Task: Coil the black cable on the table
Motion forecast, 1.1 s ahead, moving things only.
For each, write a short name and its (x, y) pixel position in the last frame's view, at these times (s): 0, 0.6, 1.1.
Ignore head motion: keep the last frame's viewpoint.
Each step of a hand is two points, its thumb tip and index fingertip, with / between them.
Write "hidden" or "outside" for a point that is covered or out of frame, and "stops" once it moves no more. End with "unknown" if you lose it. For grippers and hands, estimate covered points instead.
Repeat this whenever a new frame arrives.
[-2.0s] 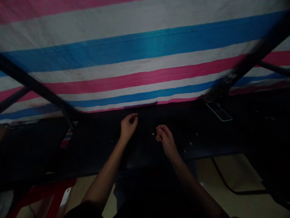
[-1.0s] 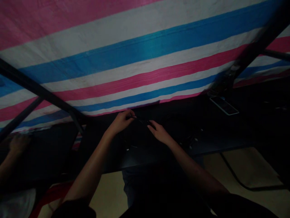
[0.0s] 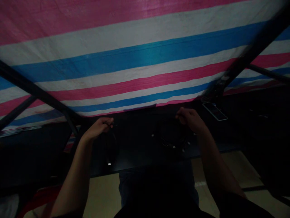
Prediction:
black cable: (136, 125) (130, 127) (125, 128)
left hand: (115, 120)/(111, 126) (106, 111)/(98, 123) (106, 104)/(107, 117)
right hand: (178, 108)/(175, 117) (173, 133)/(178, 140) (169, 137)/(174, 144)

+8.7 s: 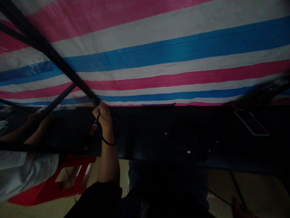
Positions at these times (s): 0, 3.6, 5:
black cable: (125, 136) (146, 142) (165, 160)
left hand: (102, 102)/(108, 111) (93, 122)/(87, 130) (151, 159)/(148, 166)

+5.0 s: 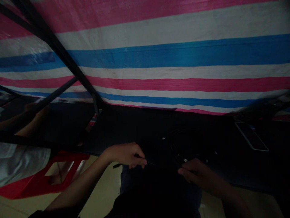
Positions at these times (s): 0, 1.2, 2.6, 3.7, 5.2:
black cable: (161, 167) (151, 158) (148, 146) (146, 142) (138, 126)
left hand: (146, 163)/(143, 171) (130, 151)/(120, 155) (110, 129)/(102, 137) (160, 149)/(167, 160) (154, 128)/(156, 128)

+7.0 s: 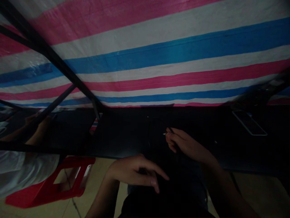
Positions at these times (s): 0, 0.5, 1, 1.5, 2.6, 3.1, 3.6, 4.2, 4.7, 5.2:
black cable: (161, 136) (156, 145) (143, 137) (159, 134) (140, 148) (131, 156) (140, 166) (142, 149) (143, 132) (137, 108)
left hand: (161, 185)/(174, 179) (164, 139)/(156, 149) (125, 111)/(123, 128) (141, 132)/(144, 135) (158, 147)/(160, 156) (147, 151)/(151, 148) (141, 143)/(147, 128) (141, 127)/(145, 121) (148, 117)/(158, 112) (124, 91)/(121, 93)
right hand: (164, 135)/(168, 145) (159, 151)/(161, 155) (162, 154)/(161, 160) (179, 127)/(174, 132) (132, 162)/(132, 163) (120, 192)/(117, 192) (119, 198)/(114, 190) (156, 163)/(152, 164) (156, 124)/(159, 105) (158, 115)/(152, 119)

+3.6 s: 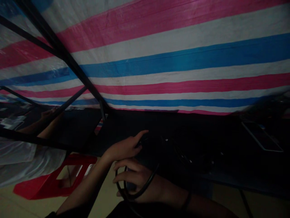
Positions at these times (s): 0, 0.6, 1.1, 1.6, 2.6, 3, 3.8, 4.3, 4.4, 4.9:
black cable: (140, 170) (143, 153) (145, 136) (141, 112) (144, 139) (150, 138) (154, 138) (171, 133) (171, 135) (182, 149)
left hand: (142, 147)/(149, 132) (143, 130)/(148, 125) (151, 122)/(161, 118) (130, 96)/(127, 97) (143, 123)/(140, 123) (143, 125)/(144, 120) (147, 124)/(143, 131) (154, 134)/(153, 138) (160, 137)/(157, 140) (171, 137)/(167, 139)
right hand: (117, 198)/(114, 190) (156, 169)/(152, 169) (159, 129)/(163, 110) (161, 120)/(155, 124) (156, 128)/(155, 126) (164, 119)/(160, 123) (161, 124)/(160, 125) (188, 122)/(183, 126) (188, 129)/(183, 132) (202, 147)/(197, 148)

